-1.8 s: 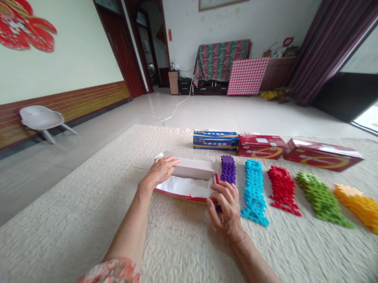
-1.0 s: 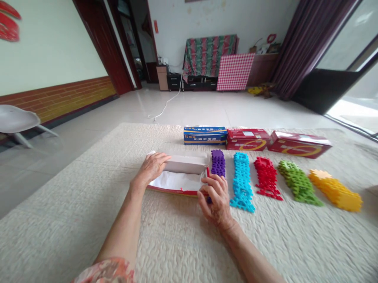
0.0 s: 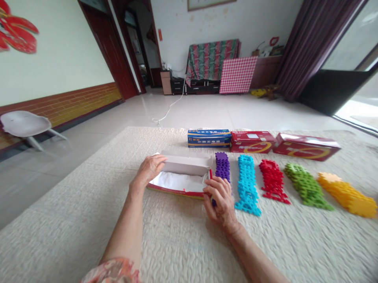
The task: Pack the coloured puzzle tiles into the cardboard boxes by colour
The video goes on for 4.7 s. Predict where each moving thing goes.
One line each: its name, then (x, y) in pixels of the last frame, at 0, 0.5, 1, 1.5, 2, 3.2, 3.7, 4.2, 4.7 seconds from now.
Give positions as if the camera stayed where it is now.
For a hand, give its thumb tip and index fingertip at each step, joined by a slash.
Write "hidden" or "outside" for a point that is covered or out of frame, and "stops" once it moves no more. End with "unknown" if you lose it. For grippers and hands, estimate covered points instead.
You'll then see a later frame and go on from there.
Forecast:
purple triangular tile: hidden hidden hidden hidden hidden (221, 206) (221, 206) (221, 206) (227, 217)
right hand: (208, 195)/(205, 192) (210, 197)/(204, 192) (209, 197)/(204, 192) (210, 198)/(204, 193) (209, 197)/(205, 193) (229, 210)/(228, 201) (226, 209)/(230, 205) (227, 209)/(229, 206) (232, 222)/(231, 218)

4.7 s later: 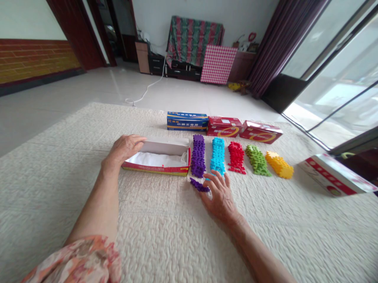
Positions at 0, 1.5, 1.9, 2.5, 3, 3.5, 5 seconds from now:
purple square window tile: hidden (198, 170) (198, 171) (197, 170) (202, 158) (143, 155) (141, 158)
left hand: (141, 143)/(147, 140) (140, 141)/(144, 137) (140, 141)/(144, 138) (137, 139)/(143, 136) (135, 133)/(142, 129) (135, 133)/(144, 130) (140, 136)/(146, 133)
right hand: (203, 190)/(203, 187) (198, 172)/(200, 163) (197, 176)/(199, 164) (198, 173)/(199, 165) (199, 161)/(202, 150) (143, 159)/(144, 152) (201, 148)/(200, 151)

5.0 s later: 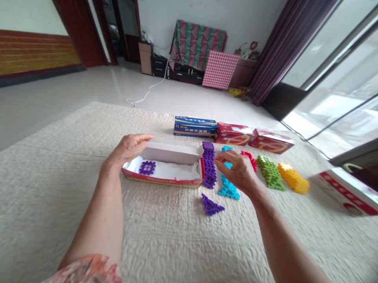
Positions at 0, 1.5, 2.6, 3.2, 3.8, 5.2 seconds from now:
purple triangular tile: (209, 183) (210, 182) (214, 215) stops
purple square window tile: hidden (209, 172) (208, 192) (206, 193) (205, 193) (159, 169)
right hand: (217, 161)/(215, 163) (212, 183)/(211, 177) (216, 199)/(210, 192) (217, 199)/(209, 195) (205, 200)/(208, 195) (161, 174)/(161, 166)

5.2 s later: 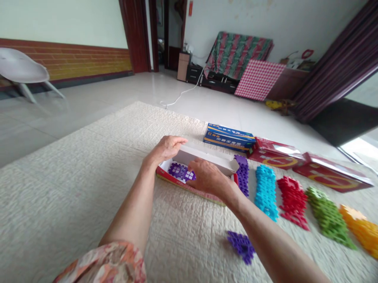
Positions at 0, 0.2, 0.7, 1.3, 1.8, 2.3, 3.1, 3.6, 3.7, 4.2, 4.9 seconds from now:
purple square window tile: hidden hidden hidden (242, 198) (241, 198) (244, 205) (237, 212) (252, 193) (238, 182) (209, 180) (210, 184)
right hand: (189, 180)/(190, 172) (191, 182)/(192, 174) (190, 182)/(193, 174) (248, 195)/(245, 191) (242, 197)/(242, 190) (250, 204)/(247, 201) (238, 223)/(241, 212) (251, 202)/(256, 190) (237, 193)/(241, 181) (209, 189)/(211, 178) (223, 179)/(224, 177)

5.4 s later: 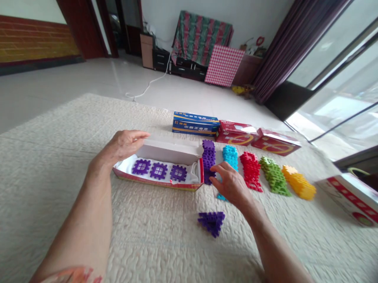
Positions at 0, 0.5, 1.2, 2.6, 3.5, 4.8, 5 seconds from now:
purple square window tile: (209, 177) (209, 175) (179, 164) (174, 176) (140, 166) stops
right hand: (213, 177)/(211, 172) (211, 174)/(209, 171) (182, 159)/(180, 158) (180, 176)/(178, 178) (148, 171)/(147, 164) (210, 179)/(211, 164) (210, 180)/(210, 167)

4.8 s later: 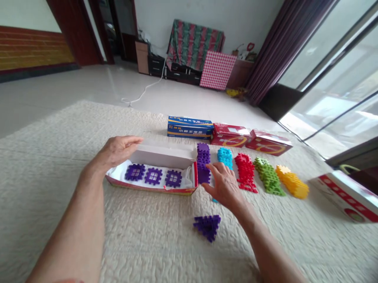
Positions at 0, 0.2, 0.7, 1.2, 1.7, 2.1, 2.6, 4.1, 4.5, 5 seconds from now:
solid purple square tile: (203, 175) (203, 175) (204, 177) (203, 190) (205, 189) (166, 168) (153, 175) stops
purple square window tile: hidden hidden hidden hidden (201, 172) (201, 172) (201, 172) (201, 172) (204, 184) (202, 189)
right hand: (205, 181)/(206, 166) (205, 183)/(205, 170) (205, 184)/(207, 172) (205, 196)/(203, 185) (208, 195)/(207, 186) (170, 178)/(171, 165) (155, 183)/(155, 172) (209, 177)/(206, 173) (206, 185)/(204, 179) (206, 194)/(202, 183)

